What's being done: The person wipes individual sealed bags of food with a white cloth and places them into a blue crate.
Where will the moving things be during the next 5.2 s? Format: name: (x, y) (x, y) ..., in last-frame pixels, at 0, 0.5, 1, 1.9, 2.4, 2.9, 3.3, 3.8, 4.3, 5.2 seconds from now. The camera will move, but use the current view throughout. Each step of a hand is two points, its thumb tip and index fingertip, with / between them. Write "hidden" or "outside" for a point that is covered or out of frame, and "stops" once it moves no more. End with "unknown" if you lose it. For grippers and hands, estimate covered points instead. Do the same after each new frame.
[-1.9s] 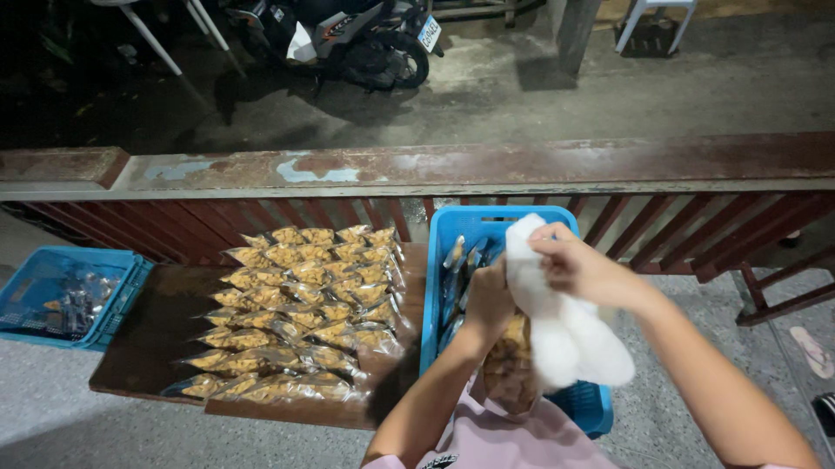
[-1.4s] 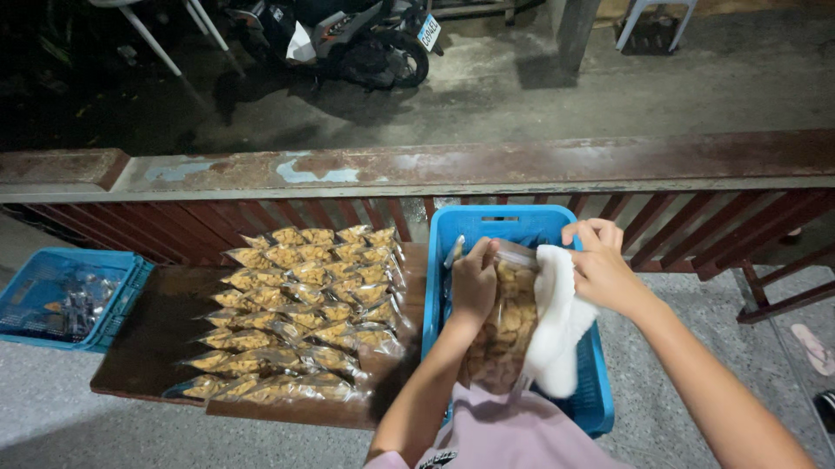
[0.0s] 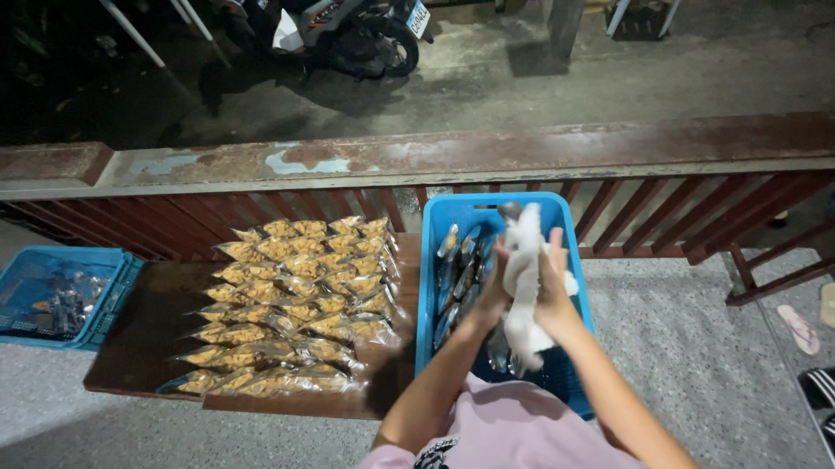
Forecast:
white cloth: (524, 287) (555, 262) (532, 268) (527, 300) (511, 305) (531, 271) (523, 325) (526, 332) (486, 302) (486, 302)
clear and silver bag of yellow snacks: (514, 280) (521, 261) (515, 245) (486, 221) (492, 231) (510, 218) (501, 214) (498, 239) (441, 256) (378, 333)
left hand: (494, 248)/(520, 226) (519, 266)/(511, 233) (502, 245)/(523, 227) (456, 202)/(496, 194) (462, 204)/(500, 182) (517, 240)/(510, 203) (480, 201)/(485, 187) (462, 226)/(472, 202) (394, 246)/(411, 233) (363, 343)/(338, 337)
right hand: (527, 287)/(539, 237) (543, 220)/(535, 212) (529, 248)/(544, 217) (542, 276)/(537, 266) (506, 316)/(513, 273) (520, 227)/(539, 187) (533, 304)/(539, 266) (534, 288)/(536, 283) (473, 249)/(465, 245) (372, 340)/(377, 329)

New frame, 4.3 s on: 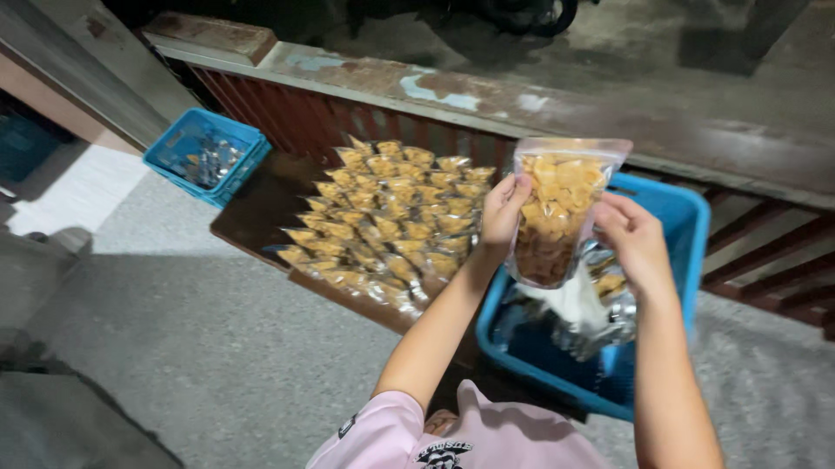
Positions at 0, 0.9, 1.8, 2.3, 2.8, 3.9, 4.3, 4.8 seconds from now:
white cloth: (571, 300) (571, 300) (567, 261) (575, 284) (675, 249) (735, 279) (710, 307) (743, 315)
clear and silver bag of yellow snacks: (557, 212) (449, 273) (436, 295) stops
clear and silver bag of yellow snacks: hidden hidden hidden hidden (662, 238) (637, 310) (638, 323) (636, 319)
left hand: (522, 179)/(541, 174) (439, 276)/(419, 262) (477, 287)/(473, 271) (510, 337)/(512, 340) (635, 232)/(638, 223) (668, 209)/(660, 211) (684, 225)/(675, 225) (686, 242)/(669, 236)
right hand: (604, 207)/(595, 202) (448, 277)/(456, 269) (545, 287)/(554, 268) (624, 299)/(618, 293) (790, 265)/(759, 237) (796, 264)/(772, 248) (746, 283)/(742, 263) (806, 290)/(806, 285)

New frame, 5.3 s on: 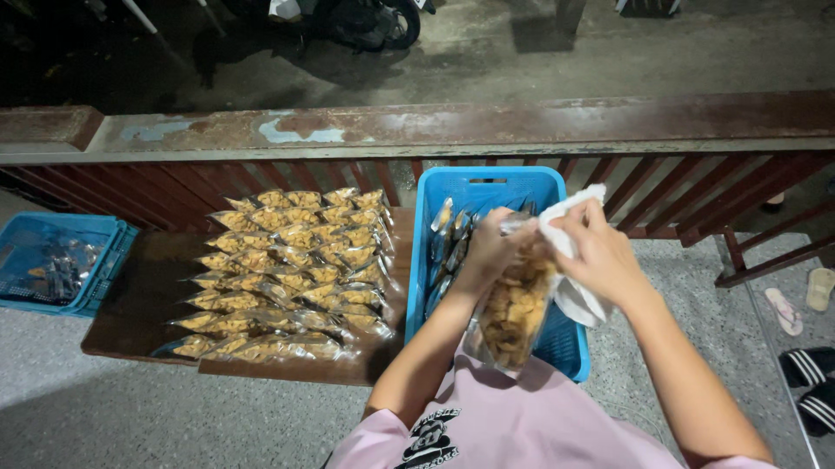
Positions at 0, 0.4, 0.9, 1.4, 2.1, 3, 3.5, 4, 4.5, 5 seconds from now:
white cloth: (574, 254) (581, 249) (571, 241) (562, 224) (552, 234) (538, 252) (550, 253) (567, 235) stops
clear and silver bag of yellow snacks: (515, 300) (535, 299) (536, 291) (524, 280) (520, 276) (494, 282) (502, 282) (506, 258) (523, 274) (536, 234)
left hand: (532, 221)/(526, 220) (540, 214)/(546, 216) (533, 208)/(543, 206) (524, 206)/(535, 207) (512, 206)/(523, 202) (514, 201)/(519, 205) (516, 200)/(526, 198) (484, 168)/(504, 175) (520, 205)/(496, 196) (533, 203)/(520, 183)
right hand: (555, 250)/(552, 223) (562, 235)/(553, 223) (584, 231)/(562, 212) (582, 237)/(567, 218) (570, 233)/(554, 210) (538, 222)/(548, 214) (558, 221)/(559, 206) (557, 232)/(561, 209) (582, 222)/(574, 211) (565, 242)/(557, 220)

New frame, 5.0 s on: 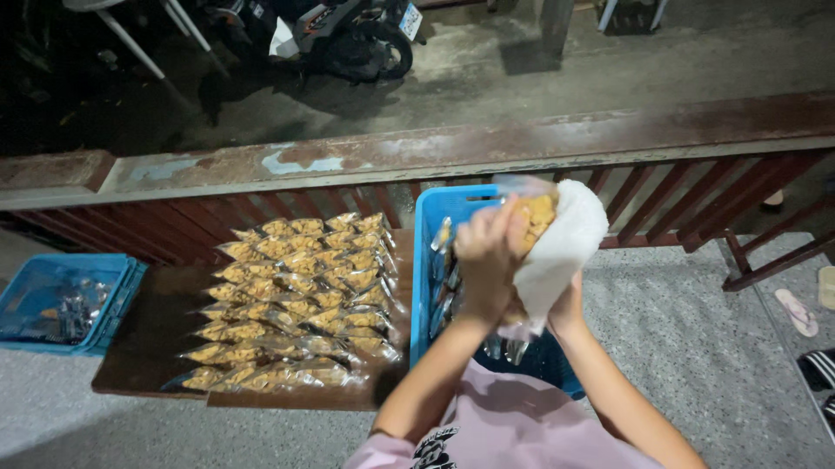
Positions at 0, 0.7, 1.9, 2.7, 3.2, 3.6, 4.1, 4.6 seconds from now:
white cloth: (561, 248) (526, 259) (592, 304) (533, 301) (509, 321) (521, 319) (461, 324) (404, 346)
clear and silver bag of yellow snacks: (524, 248) (517, 222) (528, 226) (513, 249) (467, 252) (464, 276) (374, 311) (315, 368)
left hand: (517, 218)/(504, 201) (512, 227)/(513, 190) (474, 203)/(484, 189) (506, 276)/(503, 241) (452, 251)/(463, 226) (502, 289)/(438, 244) (404, 318)/(355, 293) (331, 380)/(306, 361)
right hand: (554, 254)/(545, 233) (512, 252)/(537, 216) (585, 283)/(579, 261) (509, 268)/(535, 210) (511, 300)/(515, 273) (528, 297)/(530, 273) (464, 296)/(450, 279) (375, 347)/(365, 334)

